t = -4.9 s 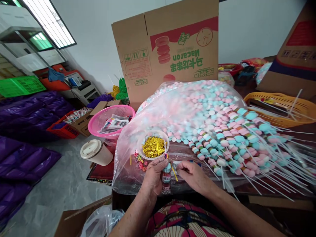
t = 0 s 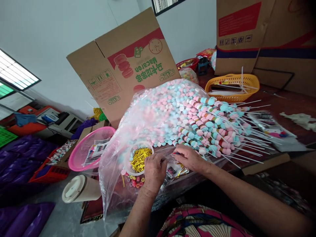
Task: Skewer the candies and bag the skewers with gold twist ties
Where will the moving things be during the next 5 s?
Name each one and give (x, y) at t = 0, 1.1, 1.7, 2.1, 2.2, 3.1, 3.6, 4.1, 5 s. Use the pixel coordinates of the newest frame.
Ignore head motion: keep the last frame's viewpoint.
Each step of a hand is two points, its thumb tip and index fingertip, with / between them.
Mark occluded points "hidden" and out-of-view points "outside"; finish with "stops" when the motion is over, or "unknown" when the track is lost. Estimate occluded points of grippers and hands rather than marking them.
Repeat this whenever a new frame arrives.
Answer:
clear printed candy bag: (170, 162) (172, 164) (169, 161) (168, 161) (161, 160) (157, 165) (160, 167) (166, 171) (148, 155)
pastel candy skewer: hidden hidden hidden hidden hidden (186, 158) (187, 158) (188, 167) (162, 164)
left hand: (165, 161)/(165, 161) (169, 166)/(172, 170) (161, 168)/(166, 177) (162, 167)/(165, 172) (157, 168)/(160, 174) (148, 174)/(153, 171) (150, 172)/(154, 178) (159, 168)/(158, 178) (147, 139)/(151, 141)
right hand: (174, 155)/(174, 158) (177, 148)/(186, 160) (169, 161)/(165, 151) (174, 145)/(176, 149) (186, 138)/(187, 141) (210, 153)/(202, 156) (217, 152)/(205, 155) (211, 159)/(204, 163) (174, 175)/(182, 187)

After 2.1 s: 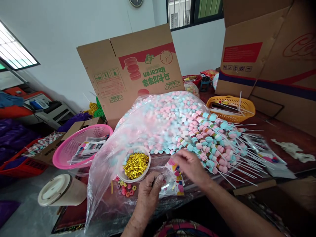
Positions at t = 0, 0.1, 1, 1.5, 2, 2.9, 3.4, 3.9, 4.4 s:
clear printed candy bag: (167, 170) (160, 168) (157, 173) (160, 176) (166, 181) (150, 161) (155, 164) (160, 163) (162, 187)
pastel candy skewer: hidden hidden (188, 170) (190, 170) (189, 179) (161, 172) (156, 166) (160, 163) (162, 187)
left hand: (161, 176)/(162, 182) (155, 176)/(158, 183) (147, 182)/(152, 179) (149, 179)/(152, 187) (159, 177)/(156, 188) (153, 144)/(154, 146) (156, 153)/(155, 154) (170, 176)/(168, 174) (162, 186)/(161, 190)
right hand: (176, 154)/(177, 159) (187, 149)/(187, 152) (213, 169)/(205, 170) (222, 168)/(209, 170) (214, 175)/(206, 178) (174, 187)/(180, 201) (167, 178)/(173, 191) (172, 175)/(175, 186) (170, 177)/(175, 185)

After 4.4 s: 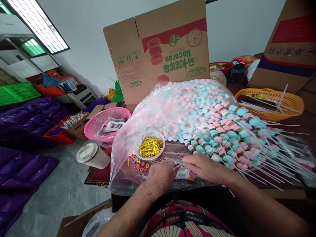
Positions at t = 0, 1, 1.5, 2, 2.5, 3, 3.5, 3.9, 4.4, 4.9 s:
clear printed candy bag: (175, 168) (146, 180) (131, 185) (134, 181) (139, 180) (149, 180) (161, 180) (168, 175) (164, 186) (167, 185)
pastel candy skewer: (175, 168) (146, 180) (131, 185) (135, 183) (139, 181) (149, 181) (161, 180) (168, 175) (164, 186) (167, 185)
gold twist tie: hidden hidden hidden (154, 142) (145, 155) (157, 157) (167, 162) (165, 160) (167, 165) (171, 163)
left hand: (175, 168)/(173, 171) (160, 190)/(160, 188) (131, 174)/(135, 176) (135, 165)/(136, 168) (138, 163)/(141, 165) (155, 165)/(158, 168) (167, 164)/(169, 167) (170, 163)/(173, 167) (171, 172)/(173, 176) (173, 163)/(171, 158)
right hand: (185, 161)/(188, 168) (166, 192)/(169, 197) (147, 152)/(149, 149) (151, 145)/(153, 145) (145, 155)/(147, 155) (162, 158)/(158, 157) (171, 161)/(172, 168) (171, 162)/(162, 156) (171, 172)/(165, 167) (169, 163)/(176, 169)

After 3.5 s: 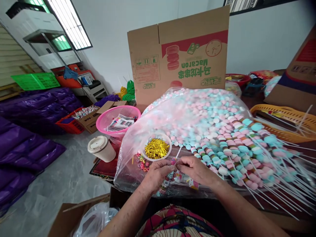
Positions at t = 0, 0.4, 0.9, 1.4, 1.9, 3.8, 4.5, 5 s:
clear printed candy bag: (167, 181) (174, 177) (170, 187) (173, 187) (190, 167) hidden hidden hidden
pastel candy skewer: (167, 181) (174, 177) (170, 187) (173, 187) (190, 167) hidden hidden hidden
gold twist tie: (174, 165) (173, 162) (174, 167) (178, 166) (197, 156) hidden hidden hidden
left hand: (175, 166)/(176, 170) (178, 166)/(180, 171) (178, 175)/(179, 179) (181, 166)/(179, 162) unknown
right hand: (179, 165)/(178, 171) (179, 164)/(170, 158) (178, 175)/(172, 169) (177, 165)/(183, 173) (198, 163)/(193, 167) (270, 197)/(265, 198) (200, 172)/(201, 176) (199, 172)/(206, 179)

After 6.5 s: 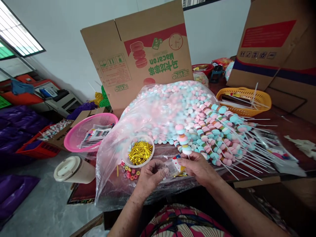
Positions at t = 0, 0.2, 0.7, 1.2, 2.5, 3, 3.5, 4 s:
clear printed candy bag: (171, 167) (172, 166) (171, 165) (166, 163) (174, 167) (153, 155) (153, 156) (155, 157)
pastel candy skewer: (183, 140) (181, 142) (179, 141) (190, 151) (179, 168) (162, 163) (158, 160) (155, 157)
left hand: (168, 170)/(165, 169) (170, 170)/(167, 174) (165, 170)/(165, 178) (155, 169)/(160, 173) (183, 178)/(189, 161) (151, 146)/(150, 137) (155, 145)/(160, 151) (149, 139)/(149, 143)
right hand: (176, 159)/(183, 164) (178, 157)/(185, 164) (179, 156)/(186, 163) (213, 155)/(204, 157) (199, 170)/(195, 176) (178, 175)/(182, 185) (168, 176)/(172, 182) (167, 170)/(172, 181)

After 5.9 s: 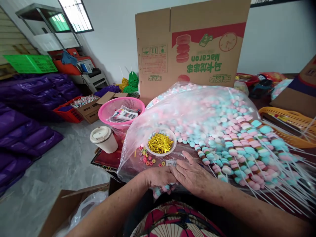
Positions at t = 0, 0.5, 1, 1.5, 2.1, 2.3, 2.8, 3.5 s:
clear printed candy bag: (162, 189) (157, 175) (139, 175) (158, 171) (171, 179) (172, 175) (172, 183) (174, 182)
pastel candy skewer: (162, 189) (157, 175) (139, 176) (158, 171) (171, 179) (172, 175) (172, 183) (174, 182)
gold twist tie: hidden hidden (156, 138) (165, 158) (175, 160) (174, 159) (178, 164) (179, 159)
left hand: (183, 181)/(178, 187) (153, 177)/(157, 177) (142, 161)/(143, 164) (161, 155)/(162, 158) (178, 163)/(179, 168) (178, 161)/(177, 166) (180, 168)/(180, 154) (183, 162)/(178, 150)
right hand: (181, 176)/(173, 174) (160, 162)/(164, 171) (156, 139)/(156, 143) (169, 158)/(168, 162) (180, 163)/(172, 146) (181, 161)/(178, 151) (178, 166)/(180, 170) (180, 162)/(189, 171)

